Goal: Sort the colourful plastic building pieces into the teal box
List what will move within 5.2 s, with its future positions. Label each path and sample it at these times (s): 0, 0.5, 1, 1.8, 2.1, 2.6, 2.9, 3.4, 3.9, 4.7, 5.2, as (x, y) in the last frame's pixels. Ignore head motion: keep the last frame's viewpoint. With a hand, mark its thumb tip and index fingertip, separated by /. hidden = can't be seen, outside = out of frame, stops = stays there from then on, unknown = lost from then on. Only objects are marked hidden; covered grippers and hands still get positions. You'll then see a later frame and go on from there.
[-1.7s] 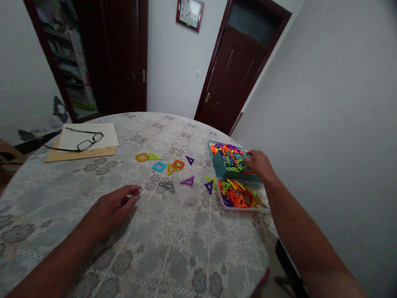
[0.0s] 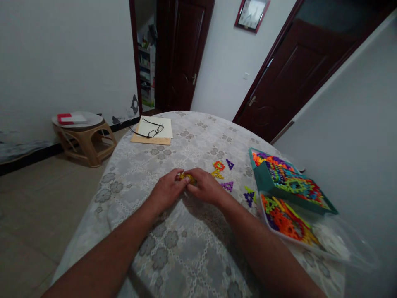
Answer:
yellow square piece: (185, 176) (186, 185) (188, 183) (188, 186) (189, 189) (193, 193) (195, 192) hidden hidden hidden hidden
orange-red square piece: (219, 166) (219, 165) (203, 177) (187, 189) (189, 187) (191, 190) (193, 190) (191, 190) (211, 176) (280, 174) (285, 179)
light blue square piece: (211, 184) (211, 184) (211, 184) (211, 184) (210, 183) (209, 183) (209, 181) (193, 186) (220, 177) hidden hidden
left hand: (186, 179)/(186, 172) (185, 181)/(186, 177) (181, 184)/(186, 174) (185, 187)/(191, 182) (185, 190)/(189, 183) (190, 191)/(192, 189) (193, 191)/(193, 186) (191, 190)/(190, 179) (194, 190)/(192, 181) (190, 184)/(188, 184) (194, 191)/(191, 187)
right hand: (186, 185)/(182, 176) (219, 166)/(221, 163) (209, 174)/(205, 171) (197, 198)/(190, 186) (211, 185)/(213, 182) (210, 186)/(213, 182) (210, 186)/(213, 180) (200, 195)/(195, 189) (219, 180)/(217, 172) (301, 170)/(297, 165) (237, 210)/(236, 195)

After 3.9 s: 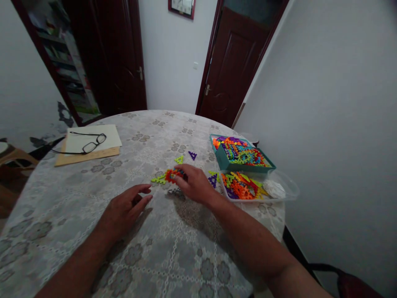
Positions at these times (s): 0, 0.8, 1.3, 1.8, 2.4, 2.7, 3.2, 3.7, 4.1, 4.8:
orange-red square piece: (170, 175) (234, 153) (236, 156) stops
dark purple triangle piece: (192, 156) (192, 156) (192, 156) (192, 156) (192, 156) (192, 156) (185, 159) (176, 180) (170, 188) (162, 199)
dark purple triangle piece: (213, 180) (213, 180) (213, 180) (192, 177) (184, 183) (174, 185) (171, 188) (168, 187) (162, 200) (161, 202)
light purple triangle piece: (193, 176) (193, 176) (193, 176) (189, 180) (184, 185) (182, 187) (180, 190) hidden hidden hidden
lime green triangle piece: (160, 180) (160, 180) (160, 180) (160, 180) (160, 180) (154, 178) (148, 182) stops
lime green triangle piece: (214, 174) (214, 174) (214, 174) (212, 172) (188, 175) (172, 177) (169, 180) stops
left hand: (152, 196)/(151, 188) (146, 192)/(146, 192) (154, 197)/(152, 193) (154, 198)/(154, 191) (162, 207)/(163, 186) (163, 206)/(163, 188) (162, 205)/(163, 195) (160, 196)/(160, 181) (156, 202)/(157, 203) (153, 206)/(158, 198)
right hand: (175, 178)/(172, 171) (245, 145)/(243, 142) (201, 198)/(200, 184) (189, 180)/(196, 174) (184, 175)/(188, 171) (177, 168)/(174, 161) (187, 163)/(187, 159) (176, 186)/(169, 176) (174, 193)/(168, 185) (170, 197)/(166, 196)

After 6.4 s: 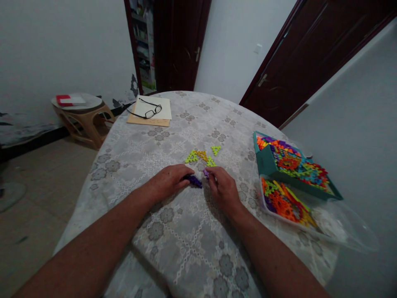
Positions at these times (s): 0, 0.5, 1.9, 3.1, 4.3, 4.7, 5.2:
light purple triangle piece: (207, 174) (207, 175) (197, 176) (198, 180) (196, 182) (196, 179) hidden
yellow triangle piece: (202, 155) (202, 155) (202, 155) (202, 155) (199, 155) (201, 166) (198, 175)
lime green triangle piece: (211, 162) (211, 162) (211, 162) (201, 173) (199, 180) (198, 176) hidden
right hand: (210, 176)/(204, 170) (209, 178)/(212, 177) (205, 177)/(199, 175) (206, 177)/(204, 178) (202, 157)/(205, 156) (205, 170)/(205, 170) (207, 179)/(198, 175)

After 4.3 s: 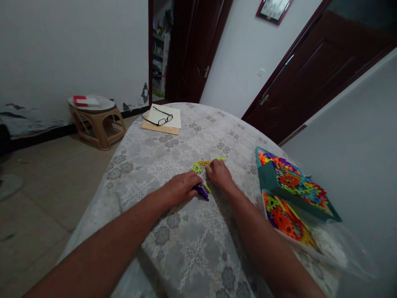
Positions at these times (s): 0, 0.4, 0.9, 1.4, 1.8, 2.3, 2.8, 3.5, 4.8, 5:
yellow triangle piece: (206, 164) (208, 175) (206, 183) (207, 186) (207, 186) (206, 186) (207, 186) hidden hidden hidden
lime green triangle piece: (197, 167) (197, 167) (197, 167) (197, 167) (197, 167) (197, 167) (197, 167) (197, 167) (207, 177) (206, 180)
lime green triangle piece: (221, 160) (221, 160) (221, 160) (221, 161) (222, 170) (226, 174) (211, 183) (204, 184) stops
left hand: (196, 192)/(202, 187) (196, 191)/(202, 185) (195, 192)/(203, 183) (195, 192)/(202, 183) (196, 192)/(202, 185) (196, 192)/(202, 185) (196, 192)/(204, 179) (196, 194)/(203, 185) (197, 196)/(205, 176) (197, 197)/(205, 175)
right hand: (208, 167)/(210, 165) (211, 179)/(211, 179) (213, 188)/(205, 183) (223, 162)/(227, 156) (223, 168)/(223, 164) (226, 177)/(224, 173) (217, 181)/(216, 182) (209, 182)/(204, 181) (212, 182)/(209, 180) (211, 185)/(207, 183)

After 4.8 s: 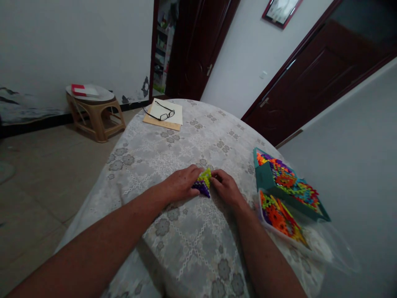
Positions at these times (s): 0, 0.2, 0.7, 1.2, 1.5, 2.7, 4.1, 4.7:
left hand: (197, 192)/(206, 172) (196, 192)/(205, 172) (197, 193)/(203, 177) (196, 192)/(204, 174) (196, 192)/(204, 172) (197, 188)/(204, 178) stops
right hand: (211, 179)/(209, 176) (211, 181)/(207, 180) (216, 180)/(214, 162) (211, 174)/(211, 173) (212, 180)/(211, 181) (209, 187)/(203, 171) (213, 185)/(208, 173) (205, 192)/(203, 175)

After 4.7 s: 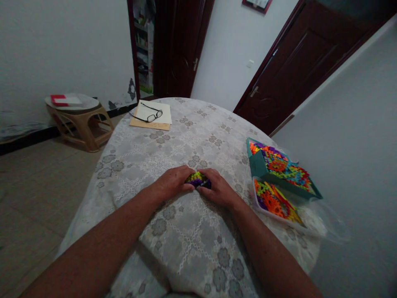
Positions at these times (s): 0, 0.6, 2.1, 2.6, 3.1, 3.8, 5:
left hand: (193, 187)/(196, 177) (198, 186)/(199, 173) (193, 175)/(189, 168) (195, 175)/(189, 170) (197, 177)/(193, 174) (197, 178)/(192, 175) unknown
right hand: (199, 188)/(196, 172) (199, 190)/(200, 176) (285, 206)/(284, 194) (283, 199)/(279, 195) (288, 201)/(285, 197) (239, 228)/(240, 227) (246, 218)/(250, 224)

